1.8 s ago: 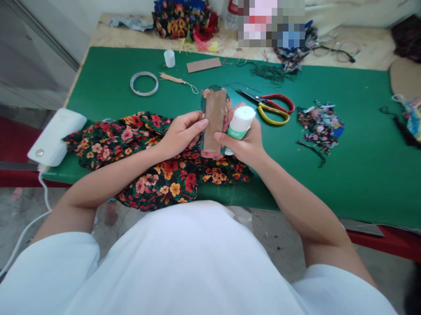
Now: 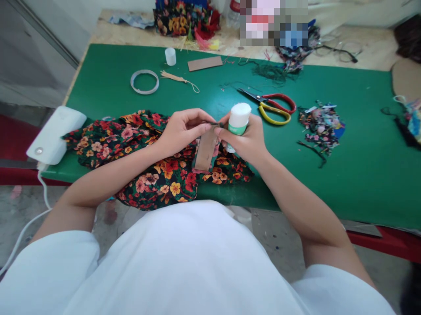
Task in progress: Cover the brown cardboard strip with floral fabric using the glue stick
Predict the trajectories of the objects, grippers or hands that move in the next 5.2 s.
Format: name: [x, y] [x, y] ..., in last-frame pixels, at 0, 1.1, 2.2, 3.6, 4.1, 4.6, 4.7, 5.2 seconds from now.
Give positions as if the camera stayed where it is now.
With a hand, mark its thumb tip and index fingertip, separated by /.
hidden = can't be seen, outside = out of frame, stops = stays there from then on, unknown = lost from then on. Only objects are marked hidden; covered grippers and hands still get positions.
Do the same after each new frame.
cardboard strip backed with floral fabric: [207, 149] [202, 145] [203, 126] [203, 132] [200, 117] [195, 118] [194, 118] [197, 125]
green and white glue stick: [237, 125] [242, 124] hidden [226, 124] [239, 111] [234, 104] [237, 103] [237, 115]
left hand: [217, 127]/[213, 124] [210, 125]/[207, 123] [211, 114]/[212, 116] [217, 130]/[215, 126] [209, 108]/[208, 113] [204, 106]/[204, 112] [204, 107]/[203, 112] [210, 113]/[205, 122]

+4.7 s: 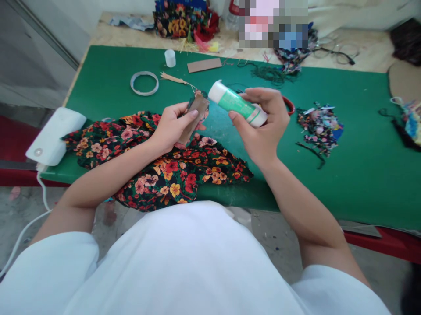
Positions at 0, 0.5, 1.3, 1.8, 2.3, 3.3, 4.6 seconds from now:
cardboard strip backed with floral fabric: [194, 119] [197, 126] [199, 131] [201, 127] [200, 125] [198, 124] [208, 147]
green and white glue stick: [237, 104] [237, 116] [230, 123] [244, 120] [238, 123] [258, 80] [245, 96]
left hand: [204, 108]/[203, 113] [210, 114]/[205, 123] [212, 127]/[208, 135] [215, 124]/[210, 129] [214, 122]/[208, 128] [207, 115]/[202, 118] [218, 140]/[211, 122]
right hand: [227, 110]/[243, 96] [220, 120]/[235, 102] [210, 133]/[222, 115] [228, 123]/[235, 105] [219, 123]/[229, 111] [261, 85]/[247, 98] [210, 131]/[220, 130]

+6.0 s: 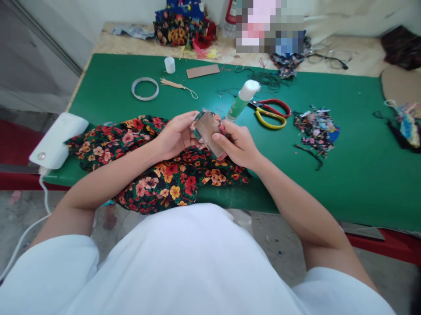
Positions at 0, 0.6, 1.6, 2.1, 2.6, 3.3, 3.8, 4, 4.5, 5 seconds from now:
cardboard strip backed with floral fabric: [210, 134] [209, 137] [211, 138] [209, 139] [210, 137] [213, 133] [217, 129] [217, 128] [208, 137] [210, 136]
right hand: [211, 134]/[224, 139] [210, 137]/[225, 143] [209, 139]/[226, 141] [207, 139]/[222, 144] [208, 137]/[221, 142] [211, 131]/[225, 136] [216, 126]/[226, 133] [218, 125]/[226, 133] [208, 138]/[219, 141] [210, 135]/[221, 138]

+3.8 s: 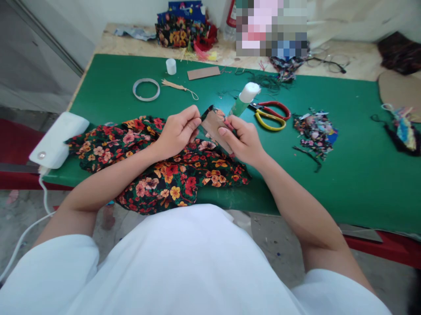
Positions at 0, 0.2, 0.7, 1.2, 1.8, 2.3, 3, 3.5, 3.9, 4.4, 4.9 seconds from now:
cardboard strip backed with floral fabric: [218, 130] [218, 129] [209, 138] [211, 137] [215, 131] [217, 130] [213, 135] [208, 142] [208, 141] [207, 140] [216, 132]
left hand: [205, 116]/[196, 129] [205, 116]/[197, 128] [210, 116]/[198, 129] [210, 115]/[199, 127] [208, 116]/[196, 131] [207, 115]/[195, 135] [207, 117]/[189, 133] [204, 121]/[187, 135] [201, 115]/[187, 132] [207, 117]/[197, 133] [209, 115]/[198, 131]
right hand: [217, 127]/[227, 134] [219, 126]/[227, 134] [208, 139]/[219, 142] [211, 137]/[221, 140] [215, 129]/[227, 136] [218, 126]/[227, 135] [211, 133]/[224, 140] [206, 142]/[220, 146] [207, 140]/[220, 145] [208, 142]/[222, 146] [220, 125]/[230, 139]

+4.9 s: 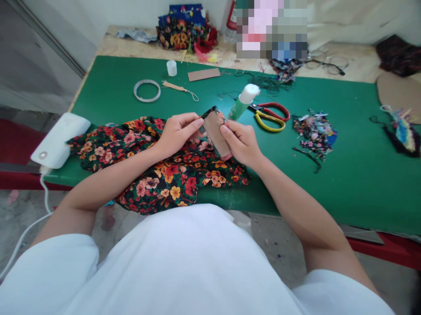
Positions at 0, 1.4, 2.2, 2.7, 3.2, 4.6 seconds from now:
cardboard strip backed with floral fabric: [216, 133] [201, 120] [204, 125] stops
left hand: [209, 116]/[198, 131] [203, 111]/[198, 115] [209, 127]/[204, 119] [209, 127]/[203, 116] [209, 126]/[201, 117] [205, 122]/[199, 117]
right hand: [220, 126]/[230, 139] [215, 128]/[227, 142] [215, 126]/[215, 130] [219, 126]/[217, 129] [217, 127]/[213, 129] unknown

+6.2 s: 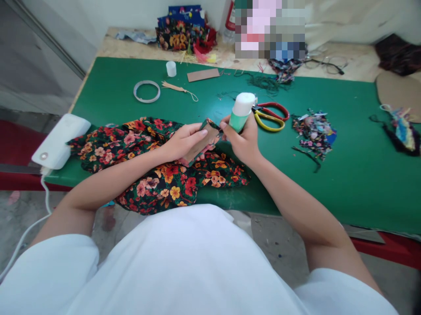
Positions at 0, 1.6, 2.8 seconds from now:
left hand: [215, 129]/[211, 138] [199, 123]/[203, 122] [201, 134]/[204, 128]

